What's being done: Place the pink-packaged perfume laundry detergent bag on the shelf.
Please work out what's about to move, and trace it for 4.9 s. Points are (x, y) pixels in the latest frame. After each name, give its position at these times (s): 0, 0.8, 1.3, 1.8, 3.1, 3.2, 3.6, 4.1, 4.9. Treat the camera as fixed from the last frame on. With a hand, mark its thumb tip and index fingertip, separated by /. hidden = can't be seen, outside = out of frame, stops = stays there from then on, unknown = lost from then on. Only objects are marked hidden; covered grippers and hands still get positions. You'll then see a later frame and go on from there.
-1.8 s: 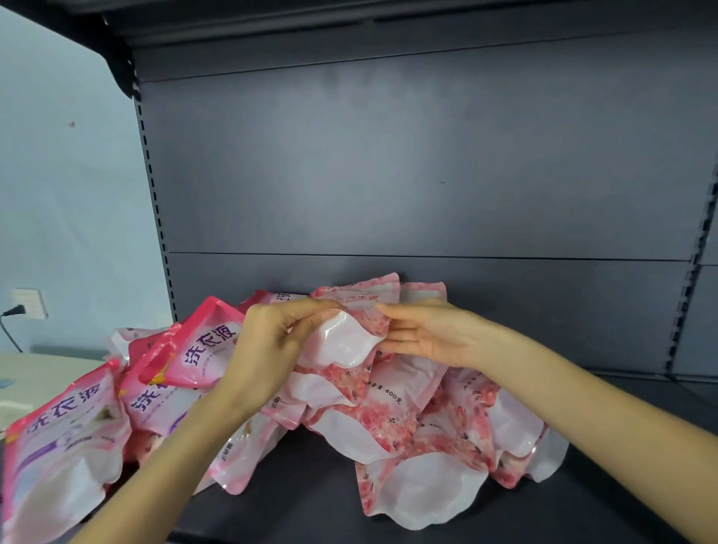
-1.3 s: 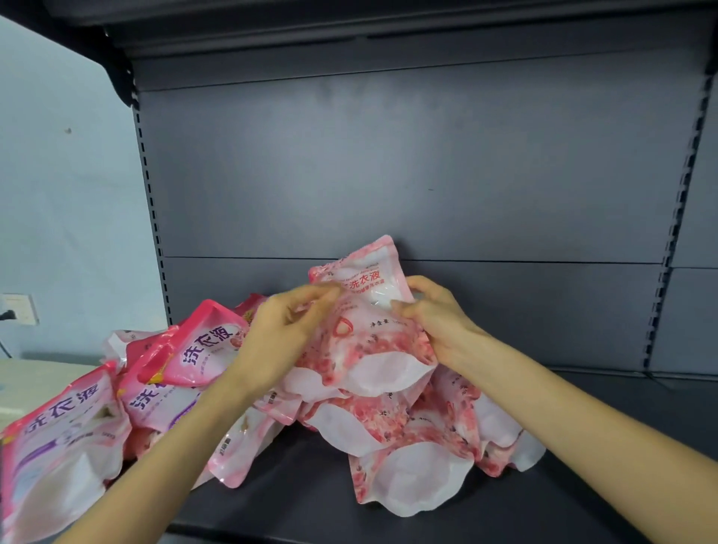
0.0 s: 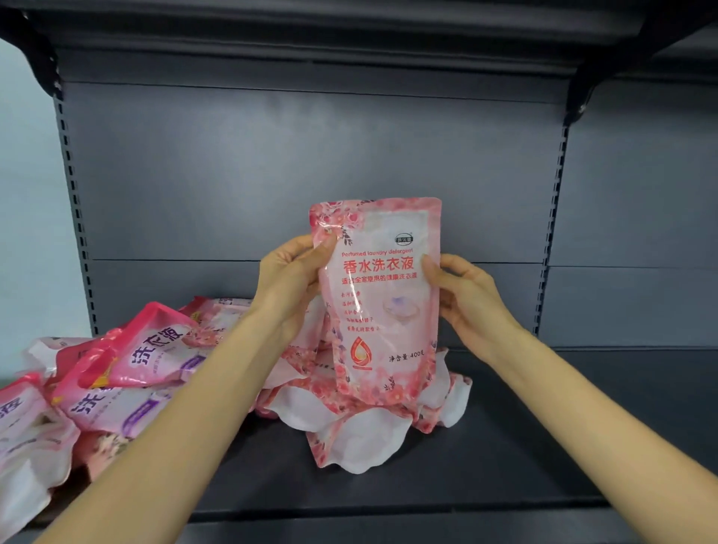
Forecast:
pink floral detergent pouch: (379, 301) (478, 272) (504, 301) (532, 308) stops
pink floral detergent pouch: (286, 365) (286, 365) (286, 365) (286, 365) (286, 365) (286, 365) (286, 365) (281, 335) (281, 315)
left hand: (337, 240)/(342, 240) (450, 220)/(452, 220) (485, 259)/(482, 260) (517, 269)/(514, 269) (431, 313)/(401, 291) (421, 314)/(386, 291) (293, 303)/(279, 275) (283, 316)/(273, 297) (260, 278)/(254, 273)
right hand: (421, 260)/(414, 258) (513, 232)/(509, 235) (529, 273)/(531, 271) (554, 283)/(555, 283) (513, 321)/(514, 293) (494, 320)/(495, 295) (398, 308)/(400, 284) (315, 301)/(320, 294) (311, 261)/(315, 251)

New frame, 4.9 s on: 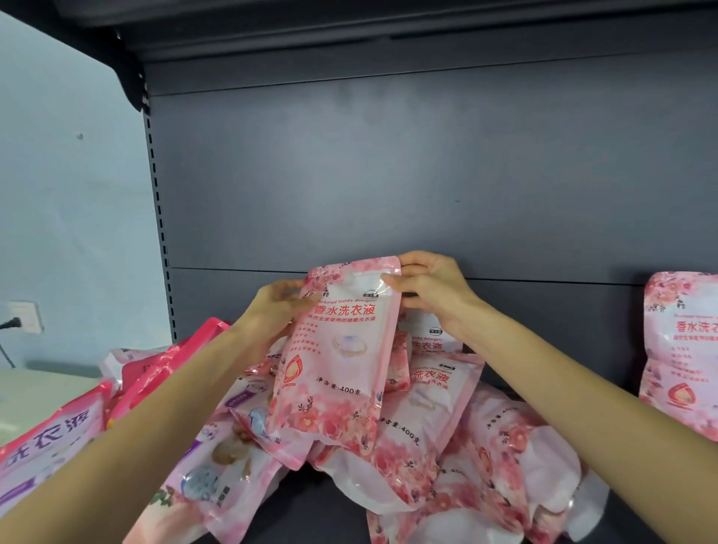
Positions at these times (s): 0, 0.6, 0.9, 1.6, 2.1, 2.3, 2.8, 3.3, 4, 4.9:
pink floral detergent pouch: (339, 353) (339, 337) (346, 336) (450, 313) (571, 281) (591, 305) (573, 349) (567, 348) (571, 355) (557, 336)
left hand: (321, 298)/(316, 290) (309, 252)/(308, 260) (310, 248)/(310, 253) (411, 224)/(414, 219) (535, 203)/(535, 201) (554, 231)/(552, 235) (542, 290)/(542, 292) (508, 299)/(518, 301) (501, 314)/(488, 296) (512, 296)/(511, 297)
right hand: (380, 280)/(386, 268) (396, 247)/(394, 242) (400, 279)/(385, 283) (520, 251)/(499, 257) (639, 226)/(620, 232) (650, 255)/(641, 262) (615, 313)/(612, 316) (611, 318)/(606, 314) (615, 335)/(626, 331) (600, 321)/(615, 322)

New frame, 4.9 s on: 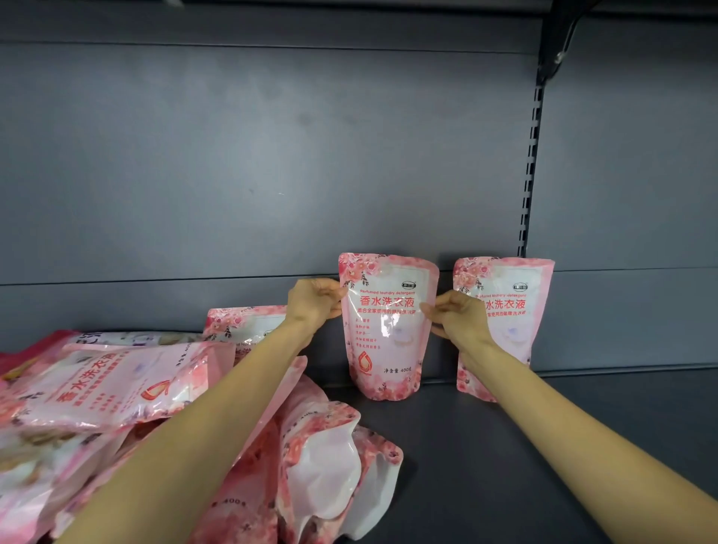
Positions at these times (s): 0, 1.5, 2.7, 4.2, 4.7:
pink floral detergent pouch: (386, 325) (368, 325) stops
pink floral detergent pouch: (118, 384) (118, 384) (128, 382) (190, 320) (203, 317)
left hand: (345, 290)/(345, 291) (96, 377)/(120, 323) (36, 386)/(28, 390) (149, 302)/(168, 301) (158, 287)/(176, 288)
right hand: (420, 307)/(429, 307) (292, 356)/(321, 319) (81, 377)/(112, 340) (208, 263)/(220, 257) (252, 255)/(245, 260)

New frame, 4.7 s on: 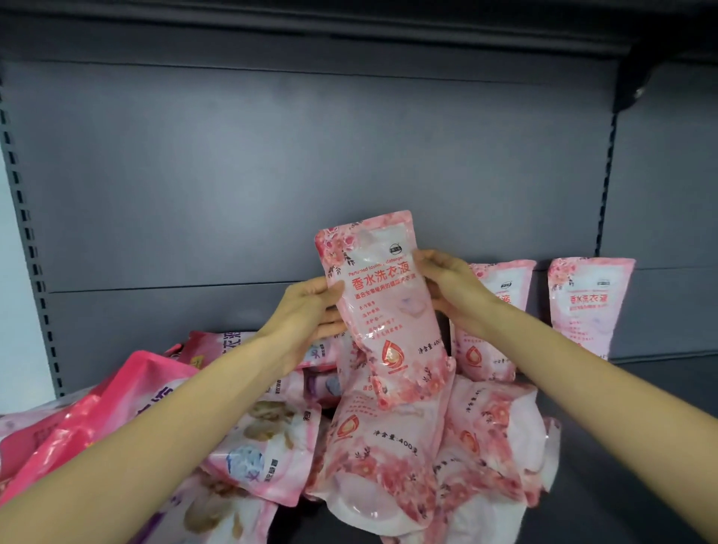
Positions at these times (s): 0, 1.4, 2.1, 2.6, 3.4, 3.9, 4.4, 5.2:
pink floral detergent pouch: (384, 308) (526, 300) (542, 335) (544, 335) (553, 334) stops
left hand: (346, 283)/(363, 283) (479, 262)/(483, 266) (497, 300)/(498, 304) (500, 275)/(503, 276) (506, 280)/(510, 281) (504, 339)/(488, 320) (496, 354)/(424, 316) (265, 360)/(252, 320)
right hand: (410, 255)/(400, 260) (547, 263)/(551, 262) (559, 299)/(562, 295) (557, 318)/(554, 312) (569, 315)/(559, 306) (591, 358)/(576, 346) (562, 348)/(539, 314) (375, 334)/(369, 297)

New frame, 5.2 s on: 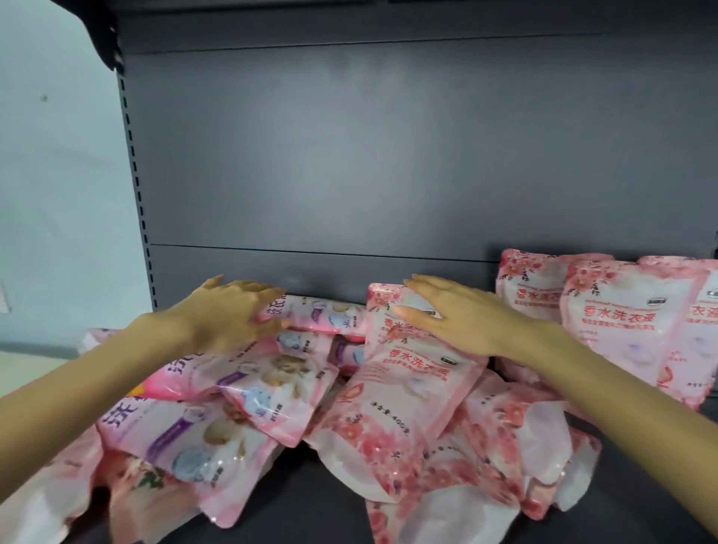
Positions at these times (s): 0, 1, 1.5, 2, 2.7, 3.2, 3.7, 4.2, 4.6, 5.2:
pink floral detergent pouch: (393, 409) (390, 414) (392, 400) (380, 373) (424, 293) (481, 286) (568, 282) (652, 340) (680, 374) (669, 374)
left hand: (292, 319)/(290, 284) (400, 361)/(404, 327) (407, 336)/(393, 307) (382, 296)/(380, 288) (420, 207)/(418, 209) (460, 206)/(455, 205) (544, 209)/(533, 207) (615, 261)/(600, 254) (640, 290)/(624, 290) (561, 332)/(561, 328)
right hand: (394, 310)/(400, 274) (437, 364)/(455, 346) (438, 335)/(453, 320) (421, 288)/(433, 281) (489, 267)/(477, 264) (528, 242)/(529, 239) (615, 244)/(627, 243) (699, 290)/(717, 293) outside (708, 363)/(711, 337)

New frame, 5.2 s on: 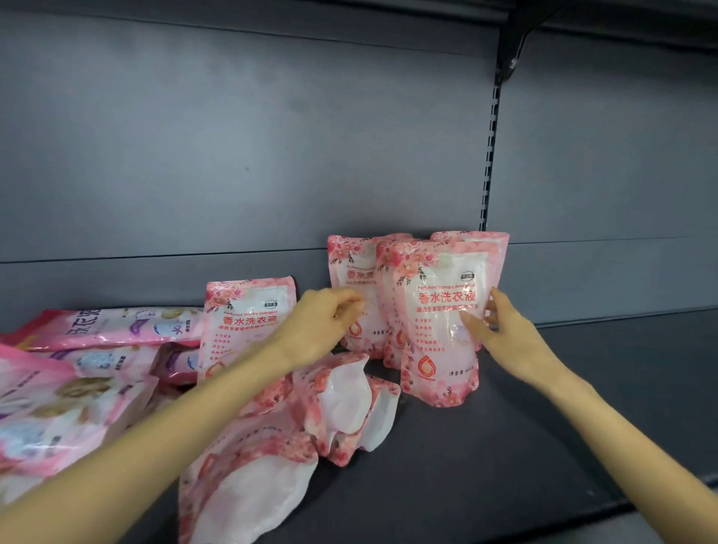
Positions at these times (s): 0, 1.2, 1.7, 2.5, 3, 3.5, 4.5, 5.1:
pink floral detergent pouch: (441, 323) (453, 314) stops
pink floral detergent pouch: (245, 334) (245, 334) (245, 334) (240, 339) (210, 339) (187, 346) (263, 309) (418, 297)
left hand: (362, 303)/(367, 300) (169, 325)/(164, 292) (214, 311)/(204, 283) (215, 305)/(195, 263) (158, 284)/(166, 286) (144, 313)/(171, 303) (198, 243)/(218, 250) (353, 228)/(373, 243)
right hand: (459, 310)/(466, 290) (261, 323)/(288, 278) (268, 319)/(284, 289) (273, 284)/(275, 279) (253, 263)/(250, 261) (237, 265)/(233, 273) (323, 252)/(320, 249) (458, 236)/(443, 234)

